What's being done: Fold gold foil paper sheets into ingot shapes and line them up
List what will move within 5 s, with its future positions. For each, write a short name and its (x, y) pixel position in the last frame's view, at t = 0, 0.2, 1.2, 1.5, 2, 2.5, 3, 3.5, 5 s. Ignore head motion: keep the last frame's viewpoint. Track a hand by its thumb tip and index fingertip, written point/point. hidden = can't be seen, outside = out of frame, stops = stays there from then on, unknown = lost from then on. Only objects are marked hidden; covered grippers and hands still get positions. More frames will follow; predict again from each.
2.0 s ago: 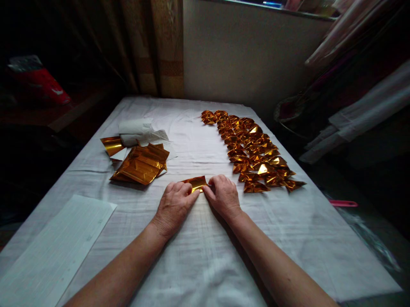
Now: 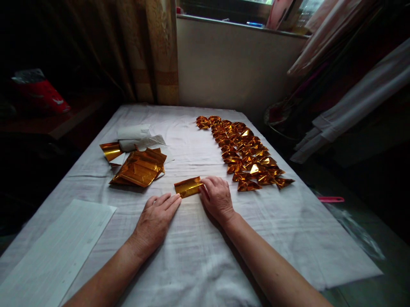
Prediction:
gold foil paper sheet with white backing: (188, 188) (188, 186) (188, 186) (188, 187) (190, 183) (189, 171) (196, 180) (194, 183) (189, 188)
left hand: (167, 208)/(181, 200) (167, 208)/(181, 200) (182, 203)/(186, 196) (184, 202)/(186, 197) (187, 195)/(187, 188) (194, 191)/(190, 190) (180, 186)/(189, 180) (182, 185)/(188, 181) (179, 197)/(176, 201)
right hand: (199, 188)/(198, 184) (185, 212)/(181, 194) (200, 187)/(198, 176) (201, 188)/(199, 183) (202, 188)/(198, 177) (196, 188)/(194, 175) (203, 179)/(199, 169) (203, 178)/(198, 177) (201, 193)/(203, 196)

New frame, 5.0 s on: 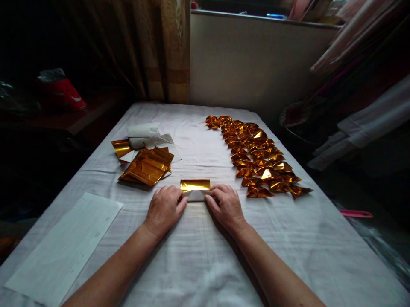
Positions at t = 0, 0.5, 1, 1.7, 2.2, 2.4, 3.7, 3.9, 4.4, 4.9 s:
left hand: (185, 198)/(181, 202) (184, 197)/(180, 201) (197, 209)/(200, 204) (194, 212)/(197, 202) (187, 213)/(191, 203) (184, 213)/(188, 203) (182, 200)/(181, 186) (180, 200)/(182, 199) (180, 200)/(183, 197) (181, 184)/(179, 169)
right hand: (208, 196)/(209, 199) (207, 195)/(210, 197) (208, 195)/(211, 189) (204, 202)/(198, 192) (205, 217)/(204, 195) (205, 216)/(205, 196) (210, 203)/(209, 190) (212, 203)/(209, 193) (212, 202)/(206, 199) (209, 185)/(206, 183)

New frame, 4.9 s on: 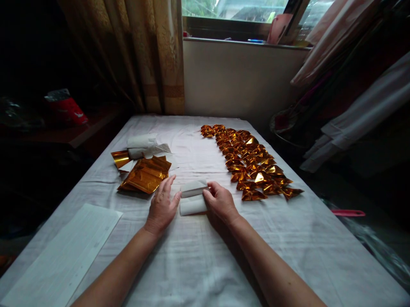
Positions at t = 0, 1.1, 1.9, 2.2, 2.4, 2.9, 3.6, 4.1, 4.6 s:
left hand: (178, 191)/(177, 176) (194, 212)/(195, 199) (190, 203)/(191, 206) (189, 202)/(191, 204) (189, 203)/(190, 206) (187, 200)/(190, 196) stops
right hand: (205, 190)/(203, 189) (207, 209)/(204, 203) (205, 200)/(203, 202) (203, 199)/(201, 198) (203, 202)/(202, 202) (203, 193)/(204, 195) (203, 189)/(205, 193) stops

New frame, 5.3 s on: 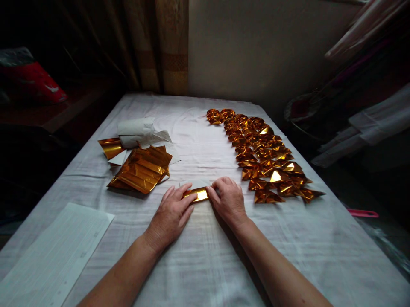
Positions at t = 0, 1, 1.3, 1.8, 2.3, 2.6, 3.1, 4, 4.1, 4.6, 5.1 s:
left hand: (190, 205)/(198, 196) (200, 214)/(202, 199) (200, 217)/(200, 199) (200, 216)/(201, 199) (201, 216)/(201, 198) (201, 218)/(201, 198) (185, 226)/(188, 204) (185, 228)/(186, 205) (183, 228)/(185, 205) (204, 217)/(206, 200) (188, 224)/(192, 204)
right hand: (208, 187)/(212, 191) (208, 186)/(212, 191) (208, 185)/(212, 191) (208, 193)/(210, 183) (213, 201)/(205, 187) (201, 214)/(198, 193) (199, 215)/(199, 192) (191, 223)/(191, 196) (200, 218)/(201, 195) (203, 219)/(204, 195) (203, 219)/(205, 194)

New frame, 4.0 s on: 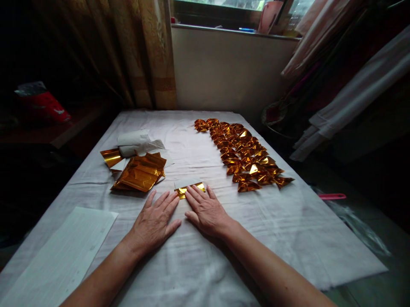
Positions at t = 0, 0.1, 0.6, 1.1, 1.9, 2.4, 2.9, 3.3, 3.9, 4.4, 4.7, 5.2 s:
left hand: (181, 219)/(181, 200) (180, 219)/(180, 200) (196, 206)/(198, 194) (183, 215)/(186, 199) (181, 203)/(182, 200) (184, 204)/(185, 198) (184, 196)/(185, 196) (186, 197)/(186, 197) (182, 197)/(181, 198) stops
right hand: (185, 213)/(185, 192) (194, 209)/(194, 191) (196, 210)/(196, 190) (197, 210)/(197, 190) (199, 203)/(194, 191) (197, 192)/(193, 184) (194, 195)/(188, 190) (188, 195)/(187, 195) (190, 191)/(192, 195) stops

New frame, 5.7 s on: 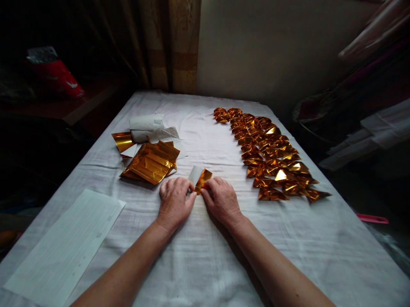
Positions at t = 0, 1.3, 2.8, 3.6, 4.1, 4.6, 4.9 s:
gold foil paper sheet with white backing: (200, 180) (201, 181) (195, 190) stops
right hand: (203, 189)/(205, 190) (217, 184)/(210, 176) (198, 201)/(196, 203) (200, 193)/(203, 194) (202, 190)/(204, 194) stops

